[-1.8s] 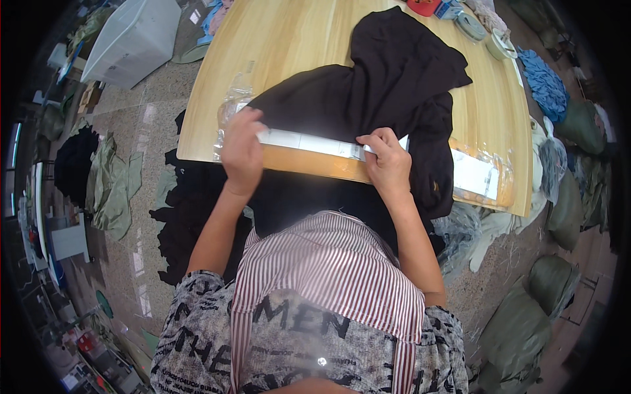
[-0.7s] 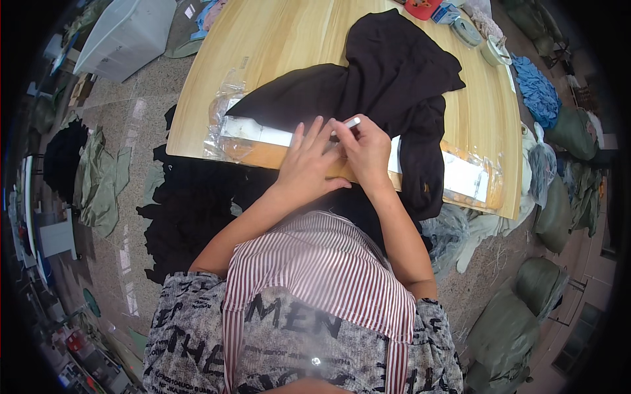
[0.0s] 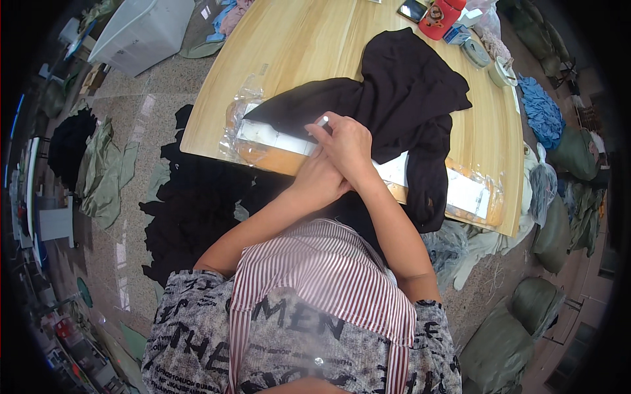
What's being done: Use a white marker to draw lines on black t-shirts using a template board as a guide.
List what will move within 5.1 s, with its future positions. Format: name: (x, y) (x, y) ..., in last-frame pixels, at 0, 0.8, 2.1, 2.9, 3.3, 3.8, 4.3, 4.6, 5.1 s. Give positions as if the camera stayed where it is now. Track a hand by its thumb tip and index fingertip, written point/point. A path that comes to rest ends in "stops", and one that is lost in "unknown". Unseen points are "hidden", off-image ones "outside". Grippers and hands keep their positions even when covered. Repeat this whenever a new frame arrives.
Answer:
white marker: (321, 122) (407, 141) hidden (380, 166) (378, 163) (378, 156) (363, 145) (359, 140) (324, 132)
black t-shirt: (394, 97) (128, 67) hidden hidden hidden hidden hidden hidden hidden
black t-shirt: hidden hidden (256, 283) (315, 177) (320, 181) (321, 185) (308, 179) (306, 179) (298, 179)
left hand: (354, 181)/(358, 152) (121, 138)/(115, 143) (180, 295)/(212, 257) (270, 128)/(274, 125) (266, 129)/(264, 118) (343, 178)/(356, 164) (345, 177)/(358, 162) (346, 178)/(358, 163) (351, 180)/(357, 162)
right hand: (317, 126)/(322, 125) (400, 138)/(399, 137) (296, 259)/(294, 256) (371, 159)/(376, 160) (371, 157)/(377, 159) (372, 153)/(375, 152) (362, 141)/(357, 143) (353, 141)/(356, 139) (319, 136)/(322, 129)

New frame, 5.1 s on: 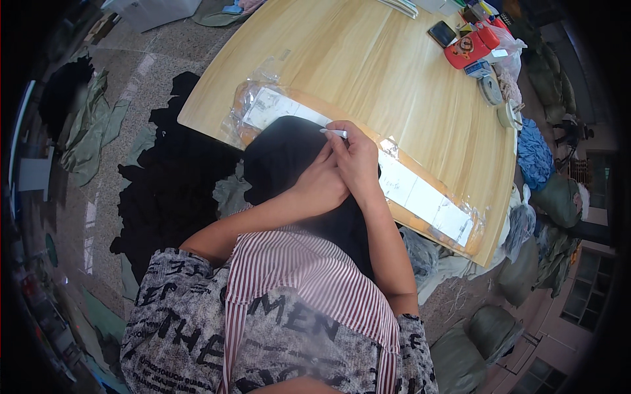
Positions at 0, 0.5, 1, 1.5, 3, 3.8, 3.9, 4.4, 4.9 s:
white marker: (334, 132) (365, 144) (348, 192) (373, 201) (373, 172) (370, 175) (367, 174) (379, 170) (363, 156)
black t-shirt: (296, 172) (331, 189) (334, 214) (332, 217) (394, 128) (393, 134) (398, 132) (409, 136) (401, 128)
left hand: (349, 185)/(358, 168) (339, 161)/(350, 142) (316, 194)/(324, 190) (313, 189)/(325, 174) (274, 115)/(280, 113) (263, 121)/(273, 117) (272, 130)/(280, 124) (341, 194)/(353, 161) (344, 198)/(355, 162)
right hand: (328, 135)/(332, 128) (381, 131)/(368, 137) (333, 181)/(331, 194) (359, 194)/(357, 206) (374, 174)/(370, 163) (375, 173)/(370, 165) (372, 171)/(368, 164) (377, 168)/(374, 163) (357, 155)/(357, 152)

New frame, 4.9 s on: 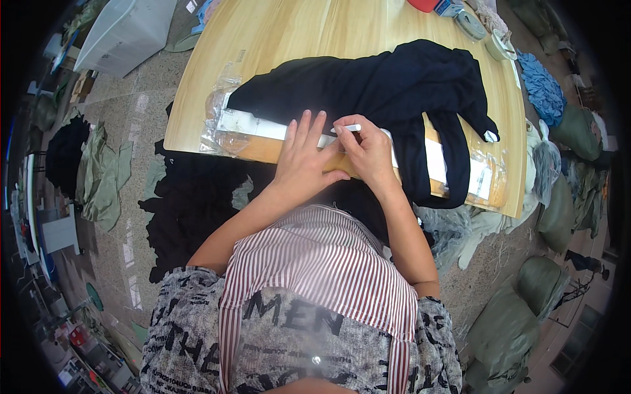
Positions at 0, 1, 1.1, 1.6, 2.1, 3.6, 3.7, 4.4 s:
white marker: (347, 128) (350, 88) (384, 101) (427, 62) (355, 141) hidden hidden (394, 140)
black t-shirt: (380, 89) (385, 88) (388, 85) (355, 28) (148, 117) hidden hidden hidden
black t-shirt: hidden hidden hidden hidden hidden (411, 173) (411, 160) (393, 154)
left hand: (342, 176)/(342, 136) (348, 139)/(350, 113) (350, 125)/(352, 101) outside (172, 147)/(170, 147) (306, 122)/(321, 93) (315, 106)/(325, 81) (345, 146)/(344, 144)
right hand: (339, 129)/(340, 126) (334, 87)/(333, 95) (377, 96)/(368, 104) (435, 60)/(419, 58) (350, 137)/(342, 142) (588, 169)/(584, 162) (570, 155)/(564, 149) (380, 134)/(383, 133)

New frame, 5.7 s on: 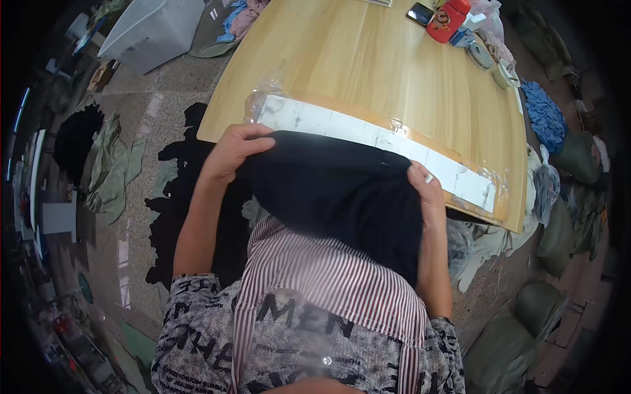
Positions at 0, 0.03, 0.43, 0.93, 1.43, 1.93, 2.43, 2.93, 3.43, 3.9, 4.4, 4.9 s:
white marker: (429, 178) (423, 177) (402, 161) (395, 160) (414, 146) (372, 137) (349, 123) (367, 105) (370, 175) (386, 200) (451, 201) (552, 29)
black t-shirt: (345, 192) (338, 187) (339, 171) (349, 173) (342, 175) (327, 168) (323, 166) (324, 162) (345, 189) (348, 202) (380, 199) (472, 86)
left hand: (269, 144)/(275, 139) (274, 142)/(278, 137) (290, 115)/(290, 115) (346, 159)/(349, 147) (361, 174)/(373, 156) (364, 174)/(376, 151) (365, 179)/(372, 158) (364, 168)/(374, 146) (346, 173)/(350, 171) (338, 187)/(348, 180) (330, 157)/(333, 151) outside
right hand: (418, 174)/(407, 165) (401, 168)/(396, 161) (392, 151)/(396, 149) (387, 152)/(389, 150) (412, 129)/(406, 130) (368, 137)/(369, 135) (348, 121)/(348, 120) (365, 99)/(361, 110) (361, 172)/(357, 183) (370, 206)/(366, 207) (434, 203)/(431, 187) (495, 23)/(503, 19)

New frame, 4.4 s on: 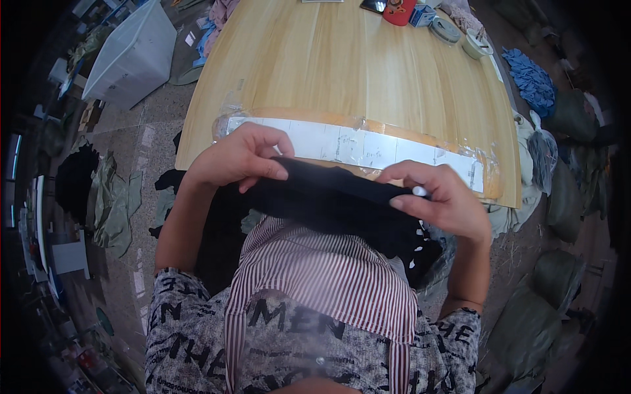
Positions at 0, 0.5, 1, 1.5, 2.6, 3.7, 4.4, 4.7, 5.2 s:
white marker: (419, 191) outside (353, 153) (357, 146) (350, 141) (311, 134) (373, 122) (415, 56) (313, 125)
black t-shirt: (340, 202) (423, 61) (353, 99) (355, 99) (358, 97) (355, 99) (356, 97) (318, 61) (162, 162)
left hand: (285, 168)/(288, 161) outside (250, 126)/(254, 122) (252, 135)/(253, 134) (341, 183)/(335, 150) (346, 190)/(338, 151) (337, 150)/(332, 137) (211, 37)/(224, 23) (215, 198)/(216, 191)
right hand: (400, 197)/(394, 180) outside (354, 155)/(346, 149) (361, 146)/(351, 142) (345, 130)/(342, 140) (309, 134)/(309, 130) (378, 114)/(369, 120) (418, 52)/(408, 54) (309, 121)/(306, 131)

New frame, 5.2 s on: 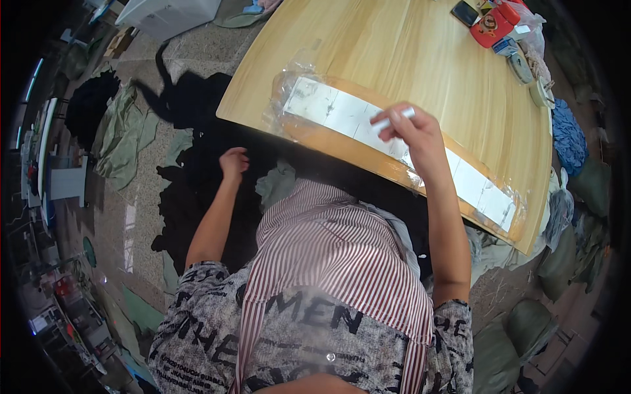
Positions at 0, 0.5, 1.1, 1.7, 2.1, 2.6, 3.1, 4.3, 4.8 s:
white marker: (392, 118) (410, 199) (401, 186) (428, 192) (440, 179) (434, 184) (431, 171) (407, 124) (374, 109)
black t-shirt: hidden hidden (356, 196) (357, 195) (361, 173) (363, 168) (375, 170) (348, 152) (347, 147)
left hand: (241, 154)/(244, 146) (312, 176)/(309, 166) (332, 187)/(336, 184) (276, 182)/(286, 167) (302, 122)/(303, 118) (316, 104)/(319, 103) (379, 180)/(390, 161) (388, 190)/(403, 166) (393, 185)/(405, 162)
right hand: (392, 113)/(382, 121) (409, 187)/(400, 191) (387, 186)/(378, 182) (401, 192)/(402, 187) (426, 168)/(429, 165) (427, 176)/(432, 170) (425, 165)/(431, 160) (394, 122)/(394, 125) (370, 110)/(377, 113)

